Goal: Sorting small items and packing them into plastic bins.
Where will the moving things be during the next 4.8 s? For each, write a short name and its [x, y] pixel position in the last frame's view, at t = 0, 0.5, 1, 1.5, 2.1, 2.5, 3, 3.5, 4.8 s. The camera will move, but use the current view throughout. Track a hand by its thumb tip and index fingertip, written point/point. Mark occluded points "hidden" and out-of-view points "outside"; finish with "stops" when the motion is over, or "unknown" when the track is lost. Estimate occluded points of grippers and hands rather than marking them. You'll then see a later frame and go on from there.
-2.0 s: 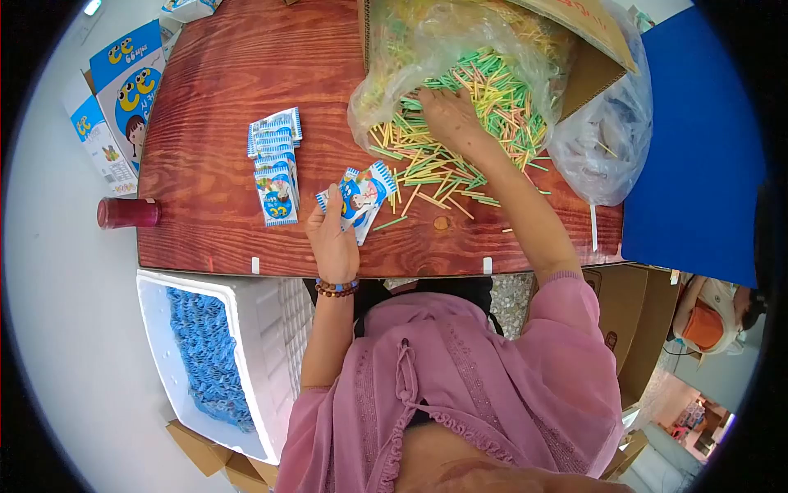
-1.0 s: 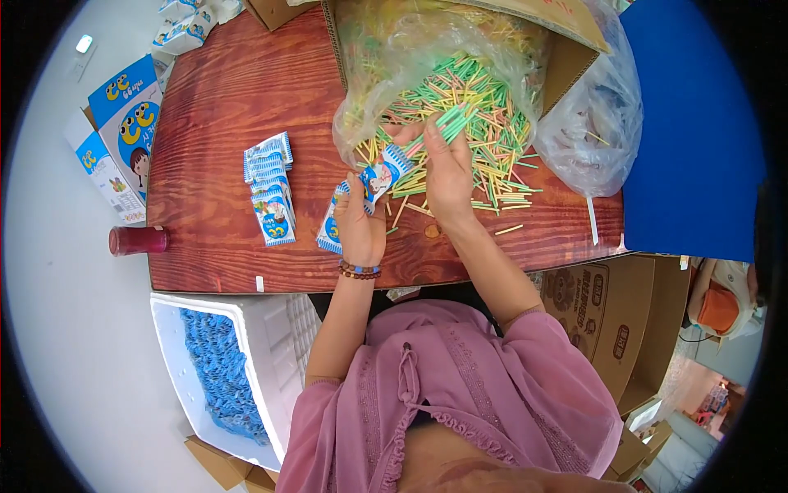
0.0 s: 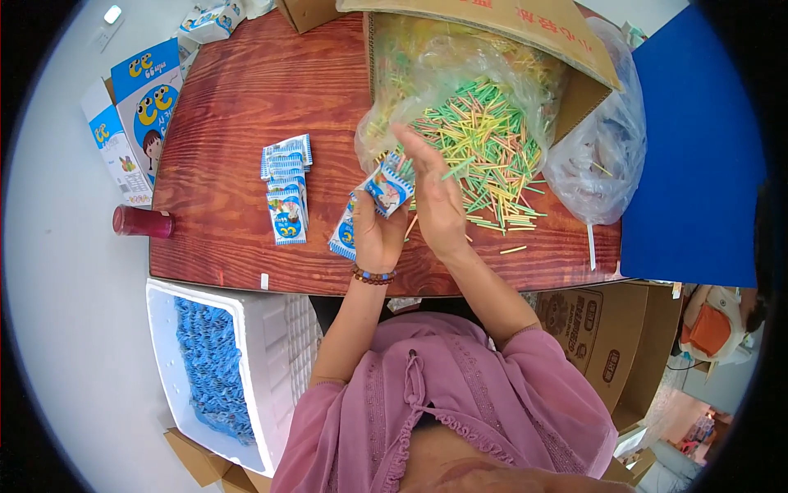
blue and white candy packet: [389, 186] [385, 172] [339, 198] [300, 220] [284, 223] stops
blue and white candy packet: [346, 230] [346, 230] [346, 230] [346, 230] [346, 230] [358, 226] [341, 217] [353, 215] [353, 215]
left hand: [356, 190]/[377, 169] [364, 182]/[378, 159] [322, 208]/[319, 188] [306, 222]/[306, 215] [298, 234]/[272, 224] [352, 226]/[339, 222] [335, 215]/[334, 209] [344, 213]/[347, 207] [333, 212]/[346, 209]
right hand: [436, 171]/[406, 136] [407, 168]/[398, 161] [355, 175]/[356, 180] [316, 198]/[315, 204] [401, 158]/[403, 148] [388, 192]/[388, 177] [370, 197]/[376, 202] [380, 203]/[381, 206] [420, 154]/[416, 142]

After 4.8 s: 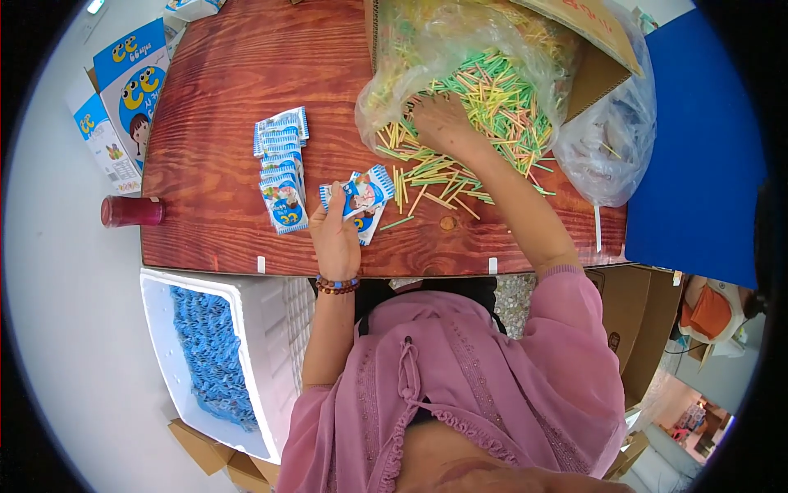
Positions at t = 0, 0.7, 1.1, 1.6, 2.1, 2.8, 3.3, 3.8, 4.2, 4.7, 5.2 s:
blue and white candy packet: [359, 194] [376, 185] [390, 167] [391, 174] [388, 170] [361, 180] [347, 187] [366, 188] [354, 186] [337, 185] [312, 200]
bunch of colorful candy sticks: hidden [453, 101] [466, 130] [445, 138] hidden hidden hidden hidden hidden hidden hidden
few candy sticks: hidden hidden hidden hidden hidden [439, 201] [396, 202] [401, 161] [364, 167] hidden hidden
left hand: [334, 189]/[348, 186] [352, 179]/[365, 177] [363, 167]/[378, 166] [367, 169]/[387, 164] [364, 164]/[386, 153] [332, 184]/[351, 181] [318, 194]/[339, 182] [338, 189]/[360, 176] [330, 191]/[350, 173] [318, 198]/[338, 170] [321, 212]/[308, 190]
right hand: [426, 126]/[421, 114] [451, 105]/[445, 93] [467, 120]/[452, 114] [435, 139]/[422, 127] [429, 153]/[411, 118] [453, 212]/[455, 209] [400, 219]/[403, 217] [403, 168]/[400, 160] [379, 180]/[368, 164] [369, 186]/[363, 178] [325, 186]/[321, 190]

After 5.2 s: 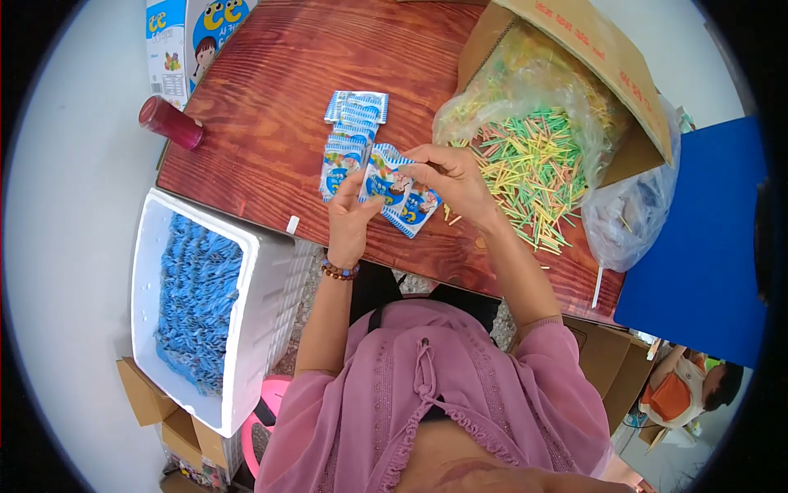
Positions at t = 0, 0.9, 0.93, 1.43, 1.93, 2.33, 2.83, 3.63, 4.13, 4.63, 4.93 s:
blue and white candy packet: [385, 176] [338, 187] stops
blue and white candy packet: [414, 206] [411, 203] [409, 204] [403, 182] [405, 189] [412, 189] [414, 202] stops
left hand: [380, 192]/[374, 168] [393, 205]/[380, 192] [394, 205]/[380, 194] [399, 187]/[391, 173] [409, 182]/[410, 178] [417, 182]/[419, 178] [408, 185]/[416, 191] stops
right hand: [406, 168]/[400, 170] [424, 180]/[426, 164] [422, 180]/[425, 166] [434, 169]/[437, 169] [444, 184]/[440, 182] [451, 185]/[447, 187] [455, 196]/[450, 201] [503, 188]/[501, 160] [492, 165]/[487, 151] [496, 164]/[494, 152] [499, 164]/[495, 150]

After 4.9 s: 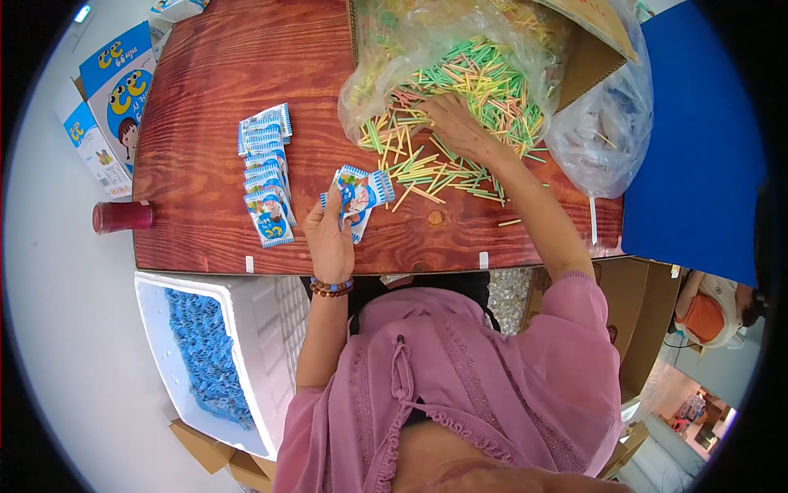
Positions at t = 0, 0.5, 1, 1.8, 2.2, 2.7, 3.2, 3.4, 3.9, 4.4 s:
blue and white candy packet: [361, 192] [362, 193] [365, 191] [399, 175] [393, 165] [406, 168] [407, 168] [412, 162] [409, 155] [382, 159]
bunch of mostly yellow candy sticks: hidden [446, 104] [460, 123] [490, 130] [488, 137] [475, 138] [456, 146] hidden hidden hidden
left hand: [329, 192]/[344, 193] [331, 193]/[344, 192] [337, 188]/[349, 187] [368, 168]/[383, 175] [363, 161]/[381, 170] [379, 162]/[393, 166] [382, 160]/[397, 157] [380, 156]/[397, 150] [376, 153]/[393, 139] [362, 162]/[385, 150]
right hand: [435, 124]/[424, 110] [445, 107]/[446, 103] [458, 128]/[464, 122] [508, 111]/[497, 109] [512, 117]/[496, 113] [489, 120]/[471, 117] [457, 138]/[438, 132] [452, 139]/[428, 117] [439, 129]/[411, 104] [584, 128]/[564, 116]

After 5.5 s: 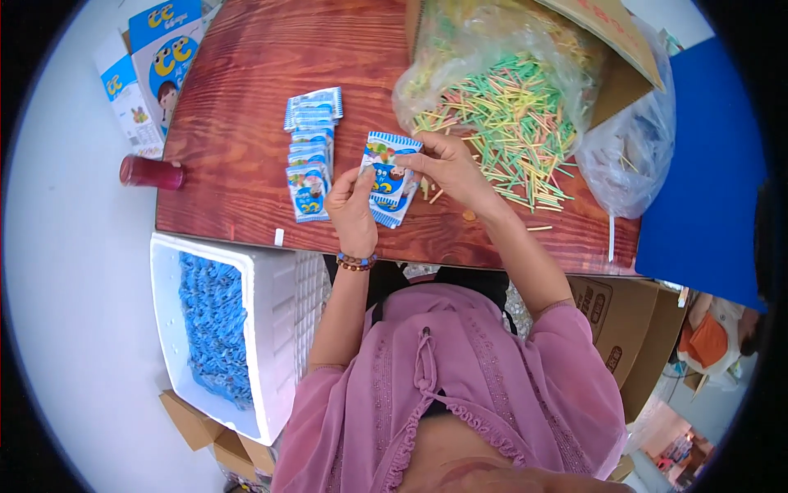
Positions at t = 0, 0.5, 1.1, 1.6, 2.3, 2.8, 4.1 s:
blue and white candy packet: [389, 165] [314, 193] [312, 200] stops
blue and white candy packet: [394, 205] [394, 205] [387, 186] [387, 184] [399, 179] [407, 181] [416, 175]
left hand: [370, 173]/[374, 166] [316, 213]/[295, 204] [324, 211]/[302, 198] [363, 189]/[353, 177] [378, 172]/[379, 169] [372, 172]/[383, 174] [376, 173]/[388, 171]
right hand: [400, 158]/[400, 163] [326, 177]/[338, 175] [401, 165]/[404, 152] [399, 159]/[401, 152] [412, 171]/[410, 171] [420, 170]/[420, 178] [522, 104]/[515, 93]

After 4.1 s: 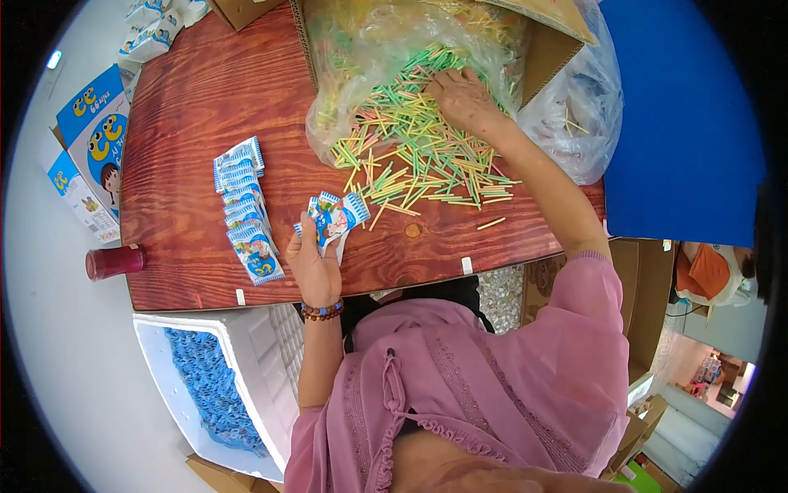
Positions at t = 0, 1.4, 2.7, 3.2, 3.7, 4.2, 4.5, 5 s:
blue and white candy packet: [336, 217] [352, 218] [351, 184] [341, 178] [317, 182] [328, 182] [309, 182] [275, 239]
bunch of colorful candy sticks: hidden [443, 103] [378, 160] [336, 145] hidden hidden hidden hidden
left hand: [306, 219]/[317, 212] [320, 214]/[329, 209] [319, 184]/[339, 171] [309, 183]/[327, 166] [291, 186]/[311, 163] [295, 186]/[313, 169] [283, 194]/[299, 171] [270, 245]/[264, 237]
right hand: [444, 99]/[434, 89] [434, 102]/[428, 105] [369, 154]/[340, 140] [345, 158]/[321, 131] [334, 151]/[313, 141] [319, 169]/[288, 124] [325, 174]/[318, 125] [274, 227]/[270, 223]

